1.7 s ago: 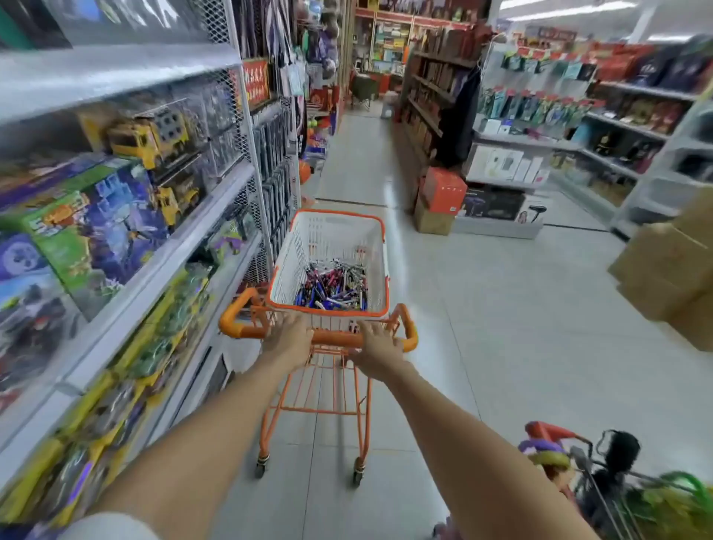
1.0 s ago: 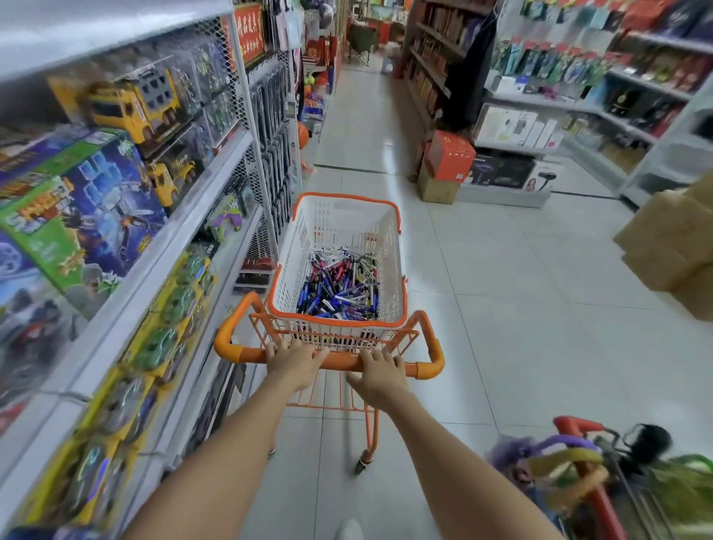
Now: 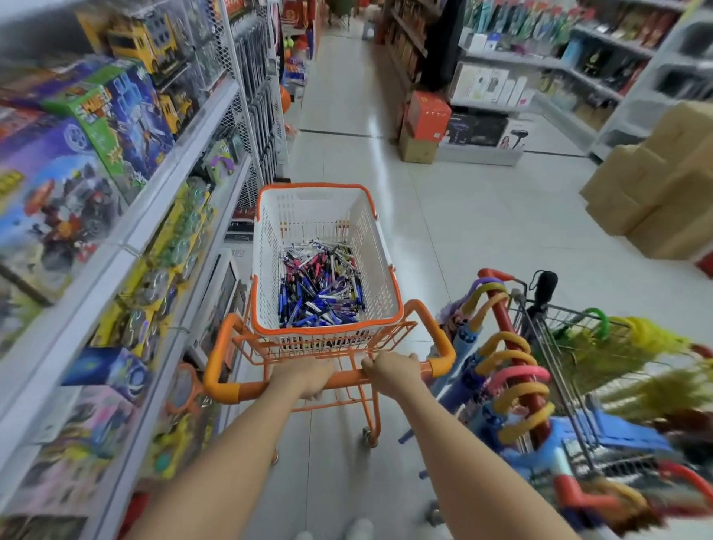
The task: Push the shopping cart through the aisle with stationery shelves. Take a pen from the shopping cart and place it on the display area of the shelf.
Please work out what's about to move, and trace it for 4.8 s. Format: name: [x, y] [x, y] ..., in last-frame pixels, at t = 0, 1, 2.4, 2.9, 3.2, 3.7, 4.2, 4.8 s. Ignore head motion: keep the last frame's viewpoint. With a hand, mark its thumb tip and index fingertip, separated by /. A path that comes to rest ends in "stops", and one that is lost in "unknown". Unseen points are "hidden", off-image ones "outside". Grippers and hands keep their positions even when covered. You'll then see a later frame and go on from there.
orange shopping cart with white basket: [324, 303] [334, 467] outside hidden hidden hidden hidden hidden
left hand: [328, 370]/[318, 398] outside unknown
right hand: [378, 375]/[376, 375] outside unknown

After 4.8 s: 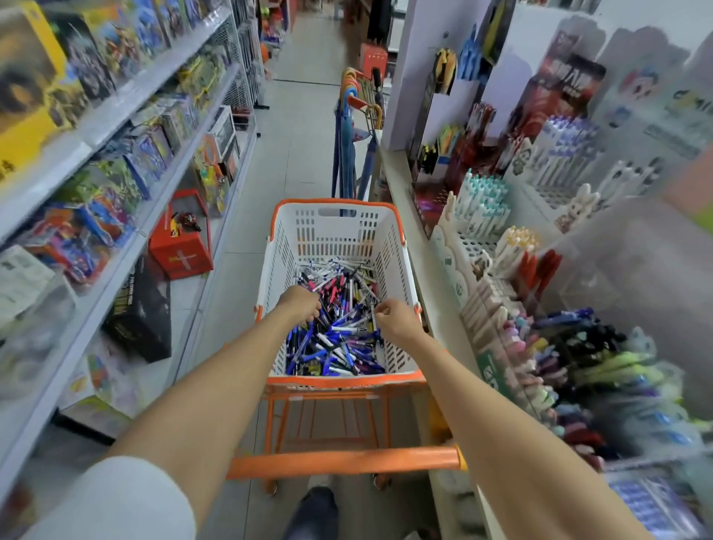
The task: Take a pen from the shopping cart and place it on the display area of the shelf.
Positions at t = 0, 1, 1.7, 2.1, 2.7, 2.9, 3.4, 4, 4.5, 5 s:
bunch of white and pink pens: hidden hidden [325, 302] [334, 269] [327, 238] [334, 229] [341, 228] [336, 226] [328, 231] [319, 219]
left hand: [311, 300]/[318, 313] [340, 292]/[317, 279] [324, 308]/[318, 293] [331, 277]/[320, 272] [342, 235]/[346, 241] [349, 233]/[359, 232] [358, 232]/[374, 236] [354, 227]/[371, 227] [348, 230]/[356, 227] [332, 211]/[337, 206]
right hand: [381, 314]/[375, 317] [371, 311]/[368, 308] [375, 309]/[371, 308] [372, 302]/[367, 301] [371, 240]/[366, 240] [350, 211]/[345, 220] [344, 210]/[352, 217] [357, 181]/[359, 190] [395, 173]/[401, 173] [343, 212]/[338, 209]

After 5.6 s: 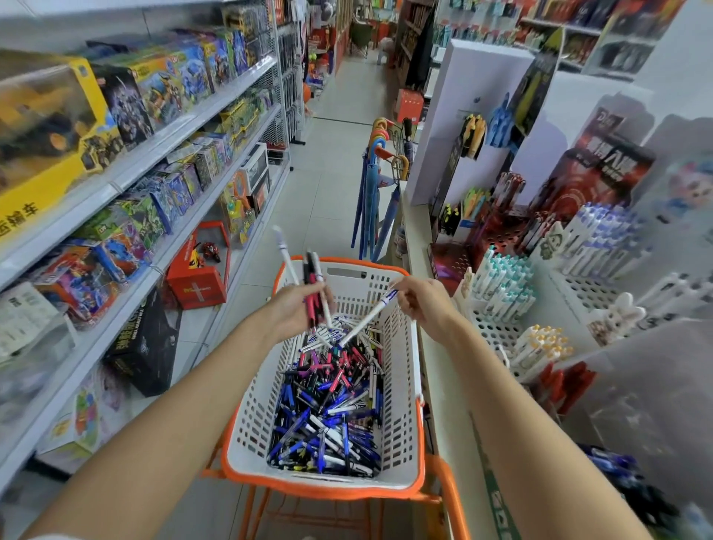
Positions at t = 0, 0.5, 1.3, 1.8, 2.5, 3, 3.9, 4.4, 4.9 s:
bunch of white and pink pens: [309, 292] [388, 311] [448, 321] [553, 320] [649, 303] [648, 309] [686, 311] [643, 297] [634, 302]
white pen: hidden hidden hidden hidden hidden hidden [707, 336] outside [705, 338]
left hand: [325, 287]/[330, 287] [413, 305]/[414, 315] [477, 336]/[471, 331] [580, 320]/[574, 332] [682, 306]/[689, 323] [654, 325]/[664, 321] outside [659, 308]/[650, 314] [655, 312]/[659, 327]
right hand: [395, 290]/[389, 290] [421, 286]/[415, 286] [463, 270]/[464, 265] [645, 312]/[646, 300] outside outside outside outside outside

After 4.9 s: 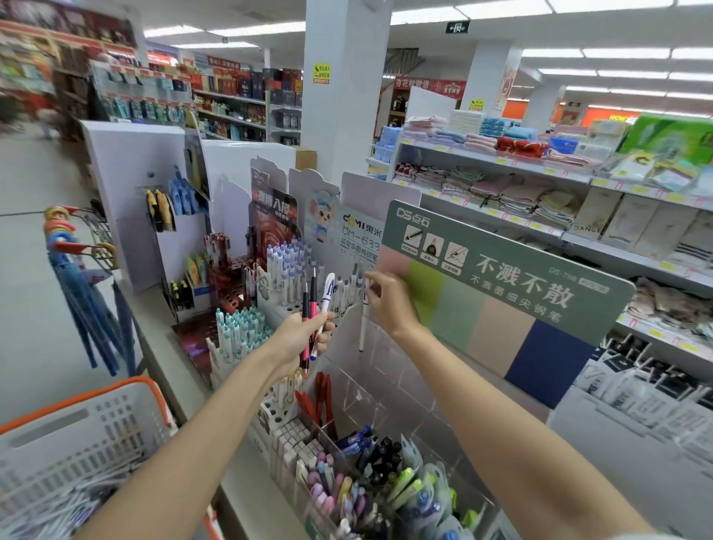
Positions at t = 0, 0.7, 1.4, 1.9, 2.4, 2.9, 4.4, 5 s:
bunch of white and pink pens: [313, 315] [348, 314] [315, 317] [314, 320] [363, 328] hidden hidden hidden
white pen: [364, 315] hidden hidden [369, 329] stops
white pen: [324, 303] [361, 302] [373, 305] [368, 319] stops
pink and black pen: hidden hidden [312, 332] [312, 329] [371, 318] [409, 306] [390, 342] [390, 342]
pink and black pen: hidden hidden hidden hidden hidden [339, 325] [414, 288] [396, 331]
left hand: [327, 316]/[334, 325] [363, 309]/[375, 314] [327, 309]/[336, 314] [319, 315]/[333, 317] [374, 317]/[386, 318] [341, 313]/[354, 307] [352, 281]/[353, 279] [322, 305]/[332, 299]
right hand: [368, 291]/[366, 274] [368, 282]/[372, 267] [383, 273]/[389, 263] [369, 297]/[367, 280] [389, 280]/[392, 260] [413, 285]/[416, 272] [427, 260]/[432, 252] [403, 308]/[402, 303]

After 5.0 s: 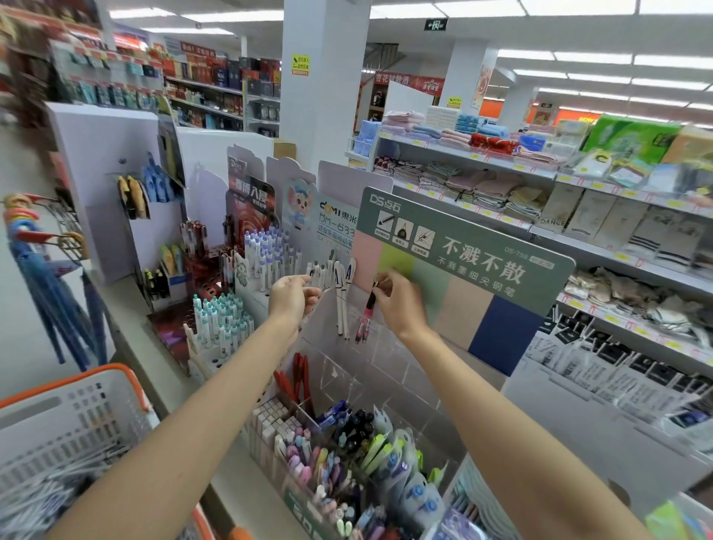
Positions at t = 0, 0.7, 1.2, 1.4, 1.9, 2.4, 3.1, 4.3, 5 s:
pink and black pen: [370, 312] [347, 334] stops
left hand: [299, 288]/[308, 281] [177, 395]/[187, 387] outside outside outside outside outside outside outside
right hand: [376, 290]/[376, 285] [251, 357]/[245, 345] [124, 529]/[111, 526] outside/[116, 537] outside/[125, 538] outside outside outside [97, 485]/[94, 475]

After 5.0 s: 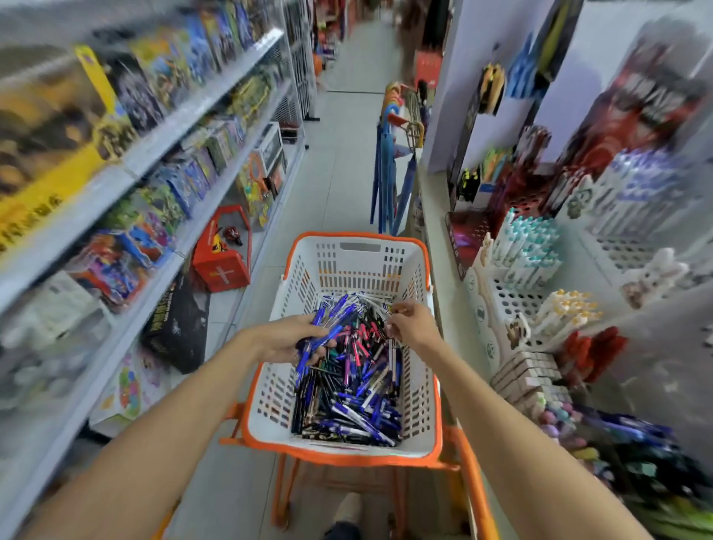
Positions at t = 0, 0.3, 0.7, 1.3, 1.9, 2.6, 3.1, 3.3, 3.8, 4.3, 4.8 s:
bunch of blue and black pens: [323, 332] [368, 303] [380, 283] [373, 281] [347, 261] [347, 266] [357, 276] [355, 278] [375, 255] [477, 272] outside
left hand: [329, 334]/[334, 325] [371, 304]/[345, 266] [385, 291]/[393, 293] [388, 284]/[395, 295] [363, 254]/[376, 254] [361, 259]/[372, 254] [375, 282]/[383, 282] [370, 282]/[380, 283] [381, 245]/[393, 245] [489, 259]/[496, 273] outside
right hand: [393, 322]/[392, 313] [400, 276]/[391, 288] [410, 259]/[398, 259] [394, 258]/[395, 252] [412, 221]/[420, 228] [388, 247]/[384, 239] [367, 242]/[376, 246] [410, 205]/[414, 213] [406, 255]/[402, 253] [557, 255]/[542, 263] outside

